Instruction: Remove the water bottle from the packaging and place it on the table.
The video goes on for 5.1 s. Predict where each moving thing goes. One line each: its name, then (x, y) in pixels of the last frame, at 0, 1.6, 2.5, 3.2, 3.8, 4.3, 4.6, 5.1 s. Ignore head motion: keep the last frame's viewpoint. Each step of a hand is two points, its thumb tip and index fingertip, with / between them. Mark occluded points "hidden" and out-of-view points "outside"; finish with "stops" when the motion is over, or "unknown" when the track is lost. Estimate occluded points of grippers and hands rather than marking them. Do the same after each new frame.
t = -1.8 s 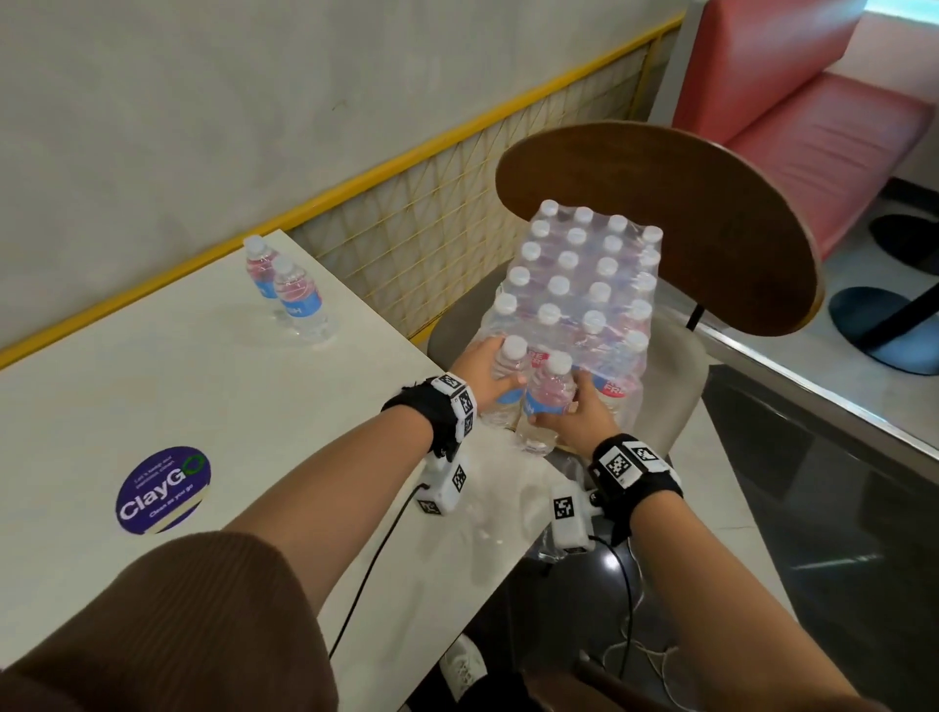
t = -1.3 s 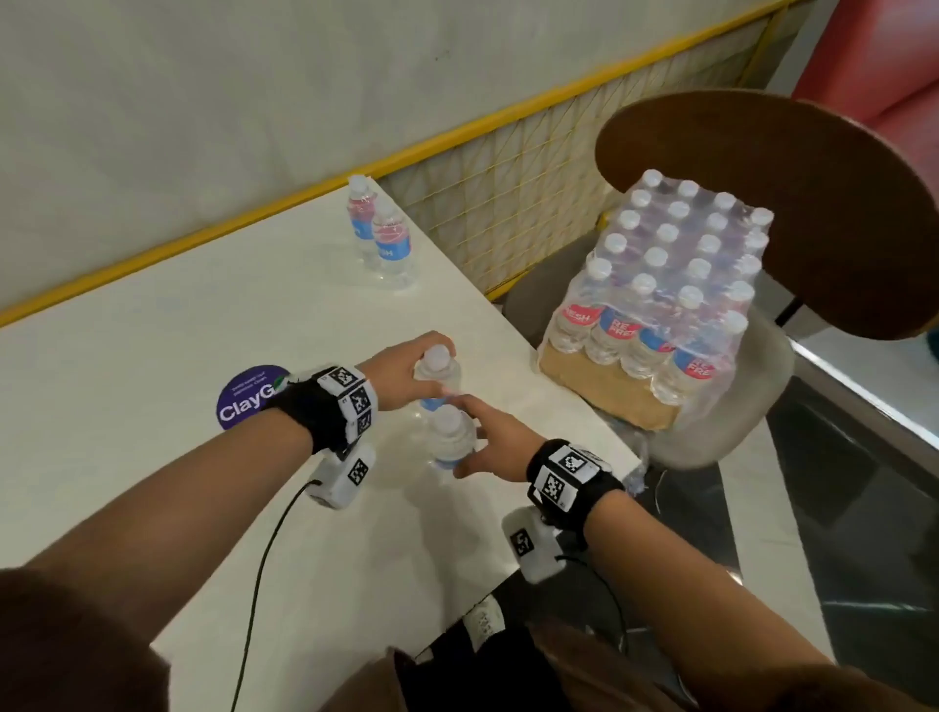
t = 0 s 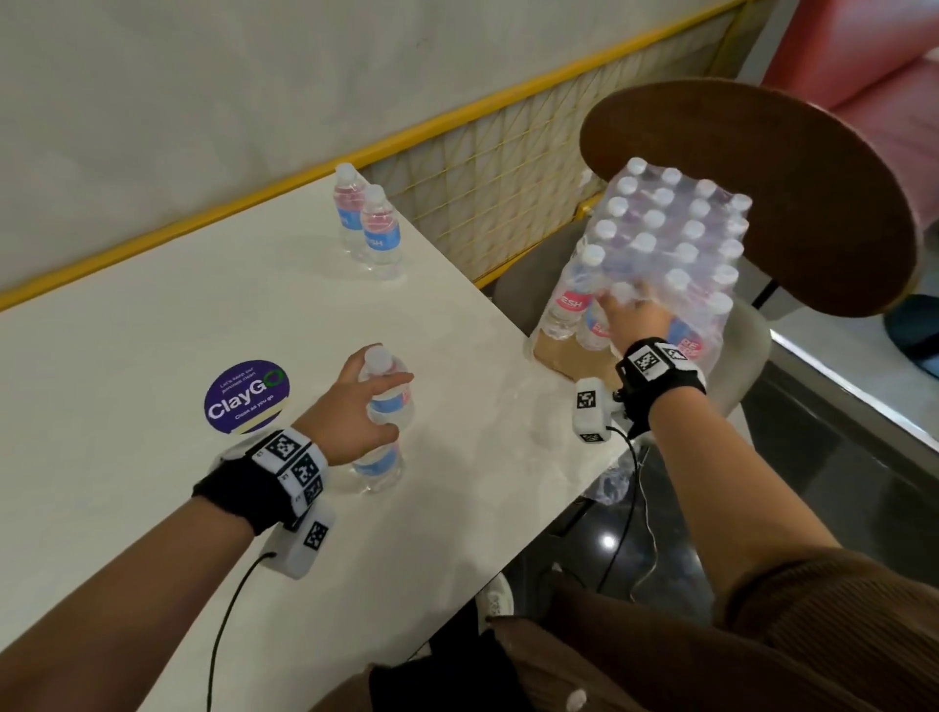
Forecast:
small clear water bottle: (386, 391) (235, 458) (235, 458) (235, 458) (235, 458) (235, 458) (235, 458) hidden
small clear water bottle: (376, 458) (376, 458) (376, 458) (188, 506) (138, 524) hidden hidden hidden
small clear water bottle: (603, 317) (184, 573) stops
left hand: (393, 429)/(412, 377) (255, 469)/(199, 403) (170, 488)/(180, 442) (180, 562)/(202, 498) (115, 590)/(138, 492) (172, 484)/(201, 466) (171, 475)/(198, 464) (398, 419)/(403, 393)
right hand: (599, 291)/(625, 282) (338, 500)/(345, 463) (278, 486)/(245, 546) (256, 464)/(266, 481) (228, 488)/(255, 491) (389, 445)/(387, 438) (439, 432)/(435, 428) (583, 320)/(581, 301)

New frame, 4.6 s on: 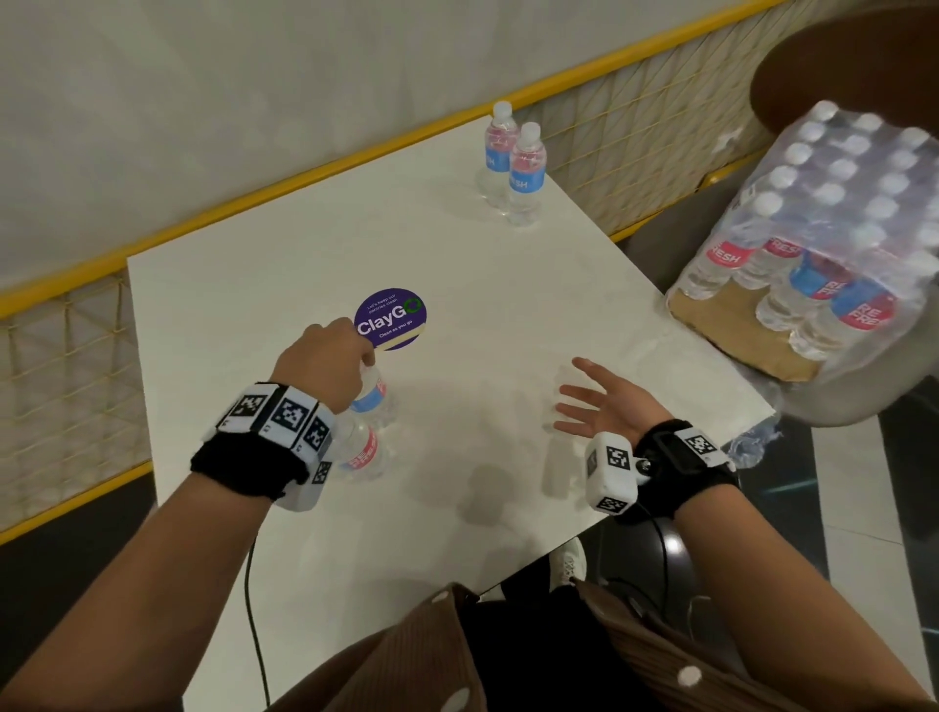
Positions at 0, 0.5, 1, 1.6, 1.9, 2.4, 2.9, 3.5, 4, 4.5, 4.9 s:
small clear water bottle: (814, 279) (814, 279) (814, 279) (799, 284) (769, 288) (726, 296) (707, 303) (530, 338) (467, 349) (452, 366) (413, 378)
small clear water bottle: (729, 248) (729, 248) (729, 248) (729, 248) (751, 268) (779, 227) (768, 240) (674, 305) (492, 404) (460, 417) (390, 441)
left hand: (352, 362)/(369, 359) (555, 339)/(556, 319) (729, 294)/(756, 265) (744, 291)/(762, 239) (754, 312)/(765, 250) (758, 296)/(758, 259) (750, 303)/(753, 249) (563, 325)/(566, 298) (465, 356)/(494, 333) (451, 361)/(478, 352) (411, 373)/(434, 364)
right hand: (577, 366)/(567, 365) (755, 265)/(751, 248) (827, 256)/(825, 234) (802, 273)/(790, 288) (804, 260)/(806, 267) (767, 272)/(762, 256) (761, 240)/(758, 243) (666, 303)/(661, 281) (487, 403)/(472, 375) (470, 397)/(460, 427) (406, 422)/(400, 474)

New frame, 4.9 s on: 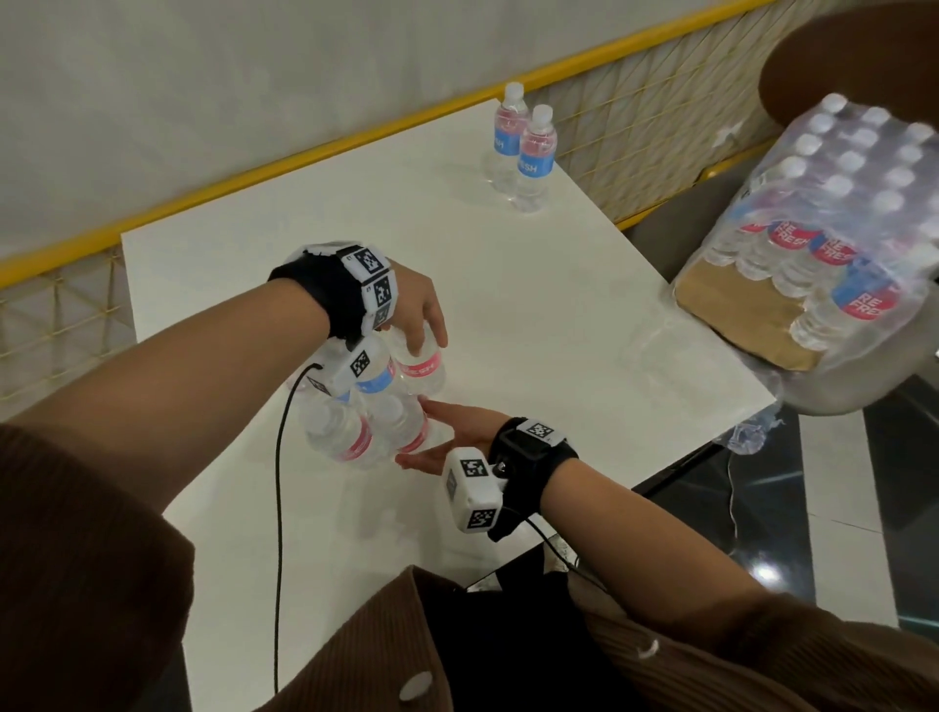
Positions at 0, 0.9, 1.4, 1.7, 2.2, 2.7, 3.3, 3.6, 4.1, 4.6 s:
small clear water bottle: (863, 297) (863, 297) (863, 297) (855, 295) (832, 298) (719, 278) (708, 286) (674, 282) (547, 311) (508, 322)
small clear water bottle: (836, 245) (836, 245) (836, 245) (836, 245) (836, 245) (836, 245) (848, 253) (808, 274) (592, 366) (518, 391)
left hand: (422, 354)/(444, 346) (722, 296)/(729, 252) (764, 258)/(764, 221) (750, 272)/(762, 228) (785, 279)/(782, 234) (756, 293)/(739, 258) (741, 298)/(721, 255) (710, 290)/(702, 246) (553, 321)/(569, 298) (516, 303)/(532, 292)
right hand: (416, 404)/(410, 455) (864, 218)/(861, 209) (799, 298)/(803, 277) (809, 285)/(839, 313) (813, 281)/(827, 302) (794, 275)/(789, 282) (820, 321)/(842, 288) (797, 267)/(804, 262) (594, 372)/(570, 347) (552, 343)/(542, 362)

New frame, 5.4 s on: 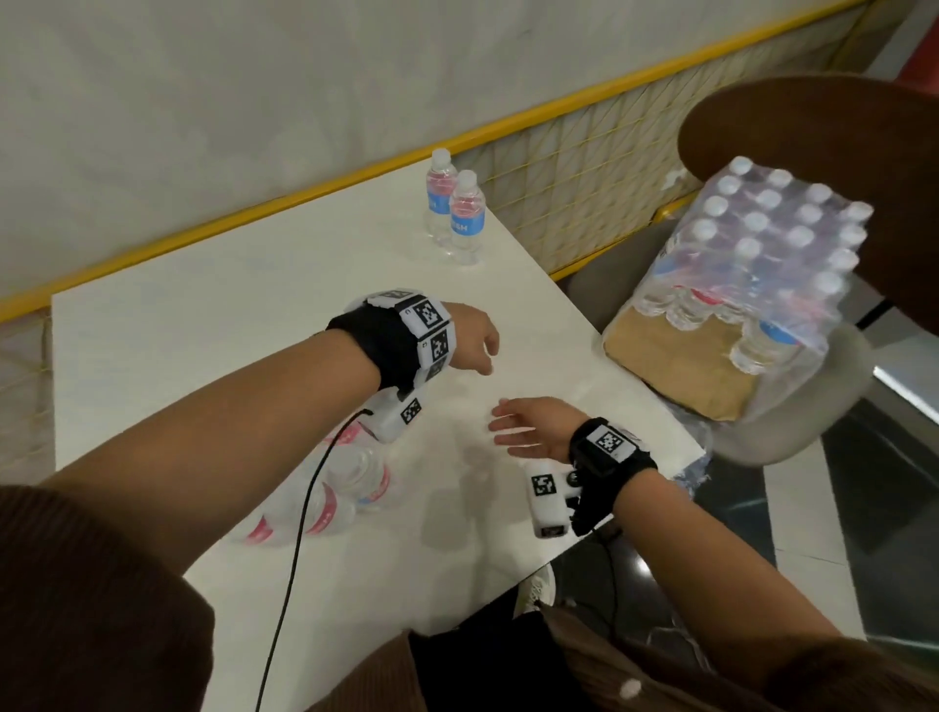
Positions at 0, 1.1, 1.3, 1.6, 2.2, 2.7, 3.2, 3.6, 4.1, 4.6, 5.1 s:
small clear water bottle: (781, 327) (777, 322) (771, 316) (667, 332) (569, 362) (490, 415) (447, 494) (388, 542) (326, 545) stops
small clear water bottle: (710, 288) (710, 288) (710, 288) (710, 288) (707, 291) (573, 383) (453, 422) (405, 430) stops
left hand: (493, 364)/(493, 345) (664, 319)/(661, 280) (676, 318)/(679, 293) (724, 328)/(700, 290) (614, 360)/(600, 339) (523, 427)/(522, 392) (466, 526)/(458, 474) (392, 573)/(408, 521) (281, 503)/(259, 438) (185, 474)/(208, 456) (212, 446)/(247, 446)
right hand: (495, 403)/(490, 416) (751, 339)/(761, 351) (734, 342)/(765, 352) (672, 342)/(679, 330) (677, 294)/(715, 291) (578, 369)/(573, 351) (439, 428)/(426, 408) (391, 433)/(382, 405) (437, 458)/(440, 472) (352, 515)/(358, 534) (430, 421)/(433, 443)

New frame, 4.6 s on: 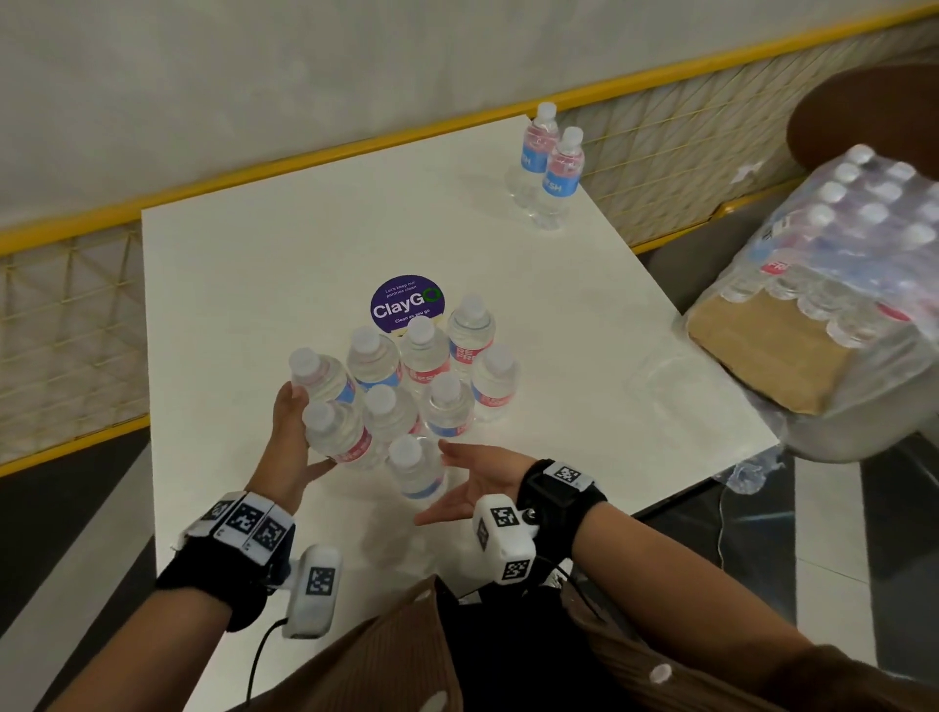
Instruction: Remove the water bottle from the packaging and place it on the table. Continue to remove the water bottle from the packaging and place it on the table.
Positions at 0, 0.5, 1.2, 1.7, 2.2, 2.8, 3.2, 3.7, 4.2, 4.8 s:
small clear water bottle: (776, 255) (776, 255) (776, 255) (776, 255) (776, 255) (777, 255) (765, 281) (729, 318) (731, 320) (705, 317)
small clear water bottle: (873, 269) (873, 269) (873, 269) (873, 269) (873, 269) (873, 269) (873, 269) (873, 269) (880, 268) (798, 315)
left hand: (294, 385)/(308, 374) (323, 362)/(344, 371) (491, 302)/(483, 283) (506, 330)/(498, 319) (756, 312)/(767, 293) (786, 291)/(804, 247) (750, 312)/(752, 265) (775, 324)/(760, 307) (778, 326)/(763, 305) (741, 330)/(732, 297)
right hand: (435, 450)/(431, 471) (516, 372)/(509, 395) (662, 334)/(648, 341) (863, 247)/(843, 237) (841, 274)/(833, 255) (816, 261)/(806, 265) (804, 256)/(800, 268) (830, 296)/(846, 294) (854, 343)/(861, 301) (819, 301)/(812, 305)

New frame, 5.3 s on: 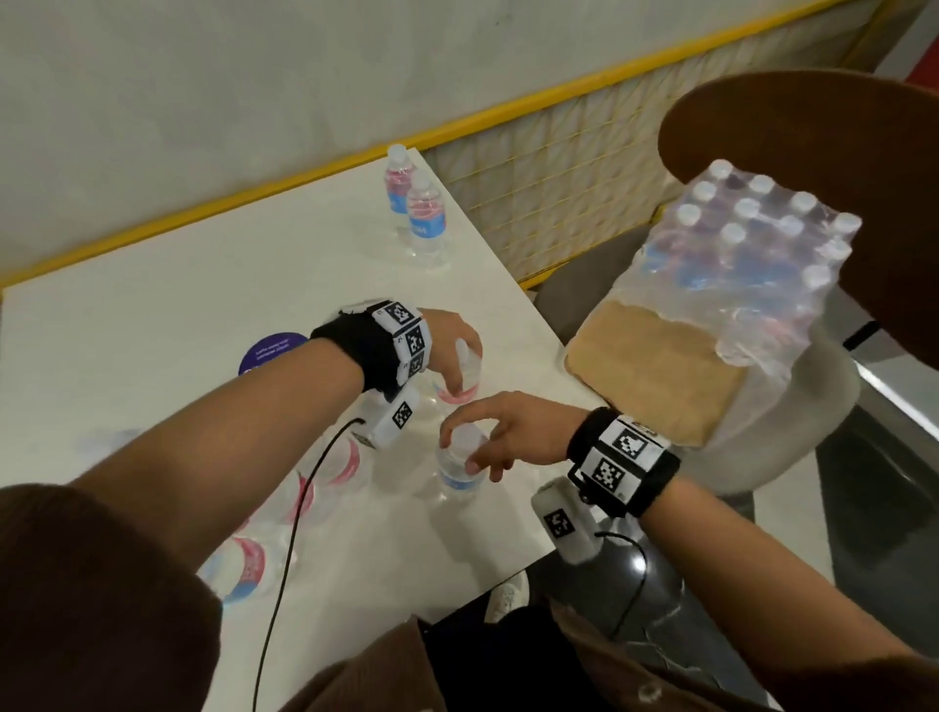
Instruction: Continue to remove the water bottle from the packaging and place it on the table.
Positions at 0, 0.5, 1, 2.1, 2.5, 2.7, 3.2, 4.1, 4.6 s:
small clear water bottle: (458, 376) (439, 392) (390, 414) hidden hidden hidden hidden hidden hidden
small clear water bottle: (462, 460) (445, 470) (348, 507) hidden hidden hidden hidden hidden hidden
small clear water bottle: (778, 319) (778, 319) (778, 319) (778, 319) (774, 312) (769, 305) (719, 306) (591, 360) (574, 363)
small clear water bottle: (707, 270) (707, 270) (707, 270) (707, 270) (707, 270) (707, 270) (707, 270) (711, 267) (665, 326)
left hand: (463, 392)/(478, 356) (444, 394)/(469, 375) (383, 419)/(421, 405) (639, 335)/(642, 277) (634, 344)/(642, 279) (636, 354)/(650, 306) (627, 352)/(634, 314) (633, 359)/(629, 336) (612, 361)/(608, 336)
right hand: (467, 467)/(441, 446) (460, 438)/(463, 464) (359, 481)/(374, 521) (673, 348)/(678, 315) (712, 349)/(744, 335) (721, 344)/(749, 345) (700, 385)/(723, 369) (686, 273)/(699, 257) (658, 326)/(669, 326)

